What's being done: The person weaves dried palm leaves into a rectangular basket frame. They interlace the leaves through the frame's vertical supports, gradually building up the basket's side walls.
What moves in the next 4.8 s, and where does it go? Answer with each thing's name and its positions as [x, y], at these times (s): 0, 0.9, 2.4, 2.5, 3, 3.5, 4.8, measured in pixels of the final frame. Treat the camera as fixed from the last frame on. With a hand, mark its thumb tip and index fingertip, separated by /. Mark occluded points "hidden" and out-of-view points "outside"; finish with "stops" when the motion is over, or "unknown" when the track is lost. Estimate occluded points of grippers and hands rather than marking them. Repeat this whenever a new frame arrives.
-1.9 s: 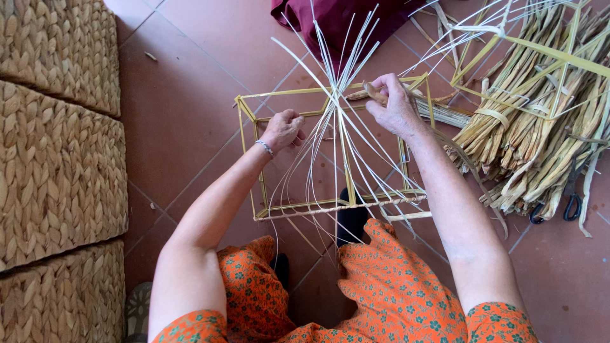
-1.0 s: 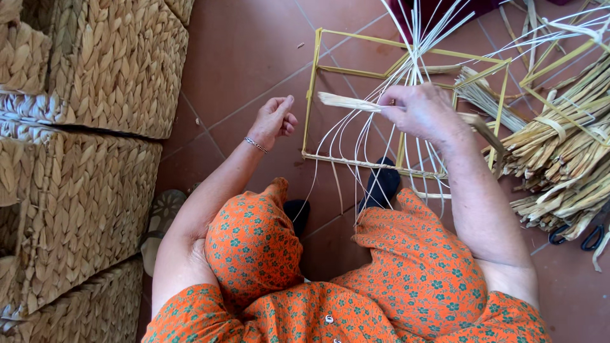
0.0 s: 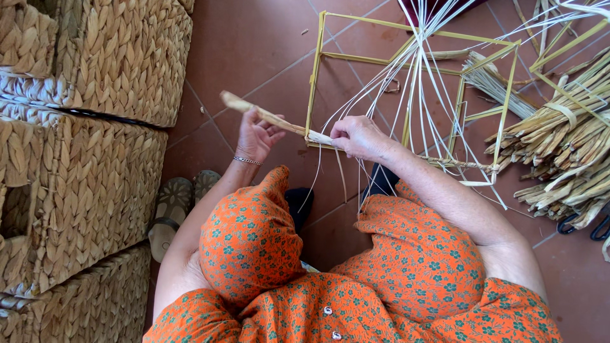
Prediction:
yellow wire basket frame with white ribs: [412, 93] [424, 94] [417, 93] [421, 95] [416, 91] [426, 89] [426, 91]
dried palm leaf strip: [313, 136] [322, 134] [354, 141] [358, 135] [352, 119] [362, 136] [359, 140]
left hand: [253, 111]/[270, 115] [316, 121]/[310, 109] [333, 131]/[333, 126] [329, 135]/[337, 131] [344, 145]/[328, 141] [347, 131]/[336, 127] [344, 144]/[344, 134]
right hand: [332, 144]/[335, 142] [338, 107]/[336, 93] [376, 138]/[383, 138] [373, 125]/[381, 123] [372, 107]/[397, 85] [389, 149]/[390, 136] [364, 148]/[364, 120]

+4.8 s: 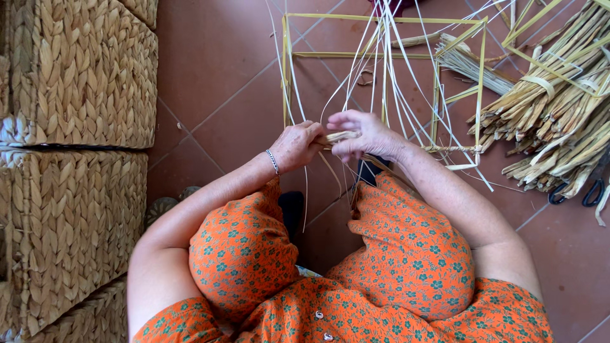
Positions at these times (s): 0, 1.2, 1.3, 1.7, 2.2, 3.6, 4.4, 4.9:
yellow wire basket frame with white ribs: [383, 84] [379, 79] [378, 79] [384, 75] [388, 75] [390, 72] [380, 81] [373, 73]
dried palm leaf strip: [334, 139] [327, 135] [326, 135] [331, 137] [330, 128] [329, 127] [338, 149] [331, 148]
left hand: [320, 145]/[319, 136] [317, 119]/[312, 117] [317, 117]/[312, 116] [319, 119]/[314, 118] [318, 129]/[323, 121] [322, 117]/[317, 116] [324, 125]/[321, 120] [315, 122]/[314, 118]
right hand: [338, 148]/[335, 118] [332, 131]/[348, 137] [332, 131]/[346, 140] [338, 137]/[353, 149] [349, 127]/[350, 120] [339, 117]/[347, 116] [495, 115]/[491, 118] [495, 121]/[494, 113]

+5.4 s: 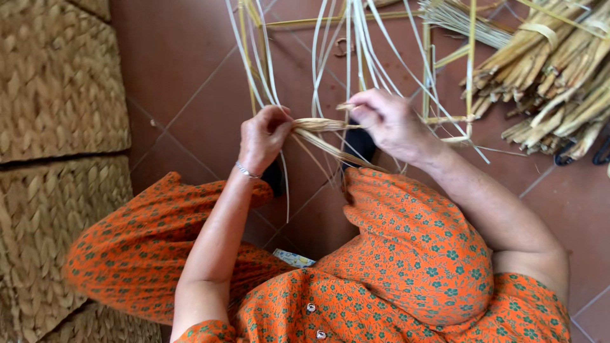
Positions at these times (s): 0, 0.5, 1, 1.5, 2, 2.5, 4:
dried palm leaf strip: [319, 141] [314, 145] [318, 147] [321, 134] [326, 137] [336, 135] [346, 142]
dried palm leaf strip: [419, 121] [402, 144] [396, 159] [402, 135] [411, 143] [418, 80] [350, 67]
left hand: [291, 123]/[287, 115] [296, 137]/[290, 132] [299, 117]/[295, 112] [311, 110]/[311, 107] [314, 108]/[309, 109] [309, 140]/[313, 116] [308, 114]/[306, 108]
right hand: [357, 115]/[355, 105] [308, 127]/[315, 125] [315, 128]/[318, 122] [330, 145]/[331, 133] [339, 149]/[328, 118] [345, 111]/[354, 104] [537, 36]/[556, 19]

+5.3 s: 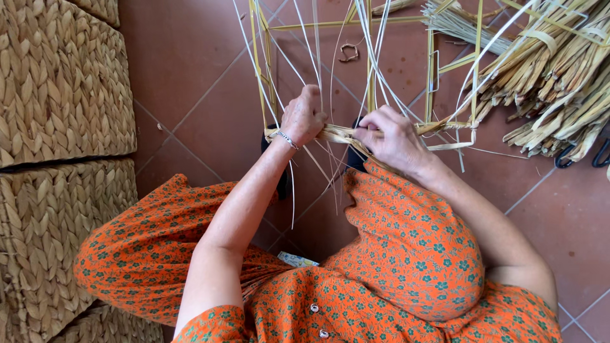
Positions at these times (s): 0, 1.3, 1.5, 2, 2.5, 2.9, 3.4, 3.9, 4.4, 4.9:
dried palm leaf strip: [341, 136] [338, 131] [339, 131] [347, 135] [344, 117] [347, 116] [349, 115] [358, 125] [366, 126] [353, 127]
dried palm leaf strip: [419, 128] [413, 136] [421, 136] [397, 155] [393, 149] [390, 160] [387, 153] [389, 160] [389, 161] [384, 160]
left hand: [324, 115]/[316, 94] [317, 133]/[326, 120] [318, 133]/[325, 125] [331, 116]/[329, 114] [332, 130]/[338, 116] [330, 138]/[334, 135] [329, 127]/[333, 124] [345, 133]/[344, 117] [356, 131]/[354, 124] [340, 143]/[340, 136]
right hand: [353, 140]/[363, 134] [352, 140]/[359, 137] [358, 143]/[362, 142] [371, 134]/[375, 131] [362, 114]/[360, 106] [364, 106]/[368, 108] [366, 114]/[368, 117] [371, 121]/[375, 131] [376, 120]/[379, 127] [348, 127]/[368, 122]

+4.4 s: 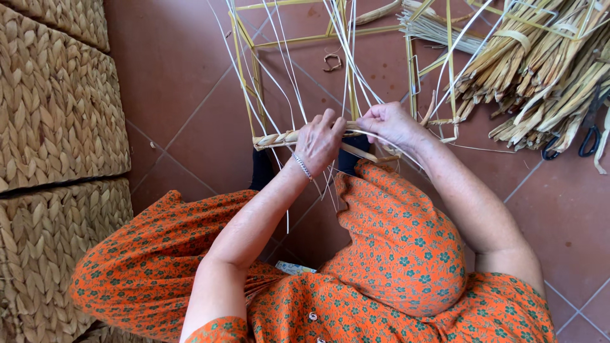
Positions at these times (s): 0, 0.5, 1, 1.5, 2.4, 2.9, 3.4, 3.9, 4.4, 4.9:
dried palm leaf strip: [349, 127] [336, 128] [335, 129] [312, 136] [344, 133] [393, 121] [353, 132] [352, 133] [353, 81] [339, 74]
dried palm leaf strip: [374, 158] [367, 157] [367, 147] [443, 134] [393, 58] [351, 83] [419, 117] [407, 141] [399, 134] [406, 124]
left hand: [339, 132]/[336, 125] [324, 145]/[323, 137] [321, 117]/[317, 112] [335, 126]/[337, 118] [326, 128]/[334, 127] [336, 121]/[332, 116] [334, 129]/[331, 123] [336, 118]/[338, 103] [342, 117]/[338, 105] [342, 116]/[340, 109]
right hand: [357, 120]/[362, 127] [331, 128]/[350, 123] [341, 131]/[351, 129] [358, 137]/[368, 132] [348, 114]/[347, 110] [334, 118]/[332, 114] [350, 117]/[365, 111] [359, 147]/[365, 132] [354, 113]/[354, 107] [356, 109]/[362, 111]

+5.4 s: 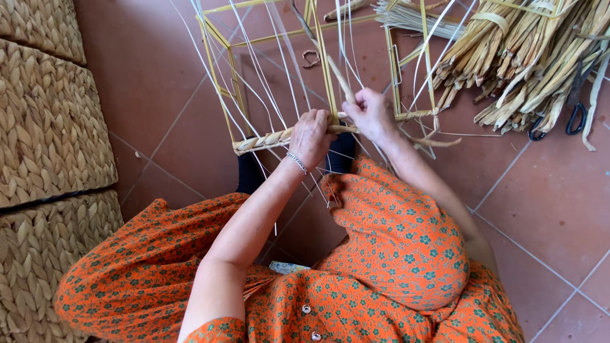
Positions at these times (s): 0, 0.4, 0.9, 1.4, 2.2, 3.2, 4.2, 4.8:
dried palm leaf strip: [345, 88] [371, 130] [381, 131] [385, 123] [389, 127] [371, 150] [382, 150] [368, 141]
dried palm leaf strip: [391, 133] [371, 155] [365, 154] [362, 145] [410, 113] [372, 129] [390, 121] [380, 124]
left hand: [336, 138]/[328, 118] [332, 138]/[327, 132] [339, 121]/[330, 120] [338, 104]/[330, 106] [339, 141]/[342, 118] [337, 105]/[333, 99] [333, 113]/[331, 109] [336, 135]/[334, 132]
right hand: [345, 105]/[351, 106] [369, 135]/[367, 131] [381, 136]/[374, 142] [359, 128]/[362, 115] [364, 126]/[369, 120] [384, 145]/[389, 152] [449, 86]/[454, 87] [351, 122]/[359, 119]

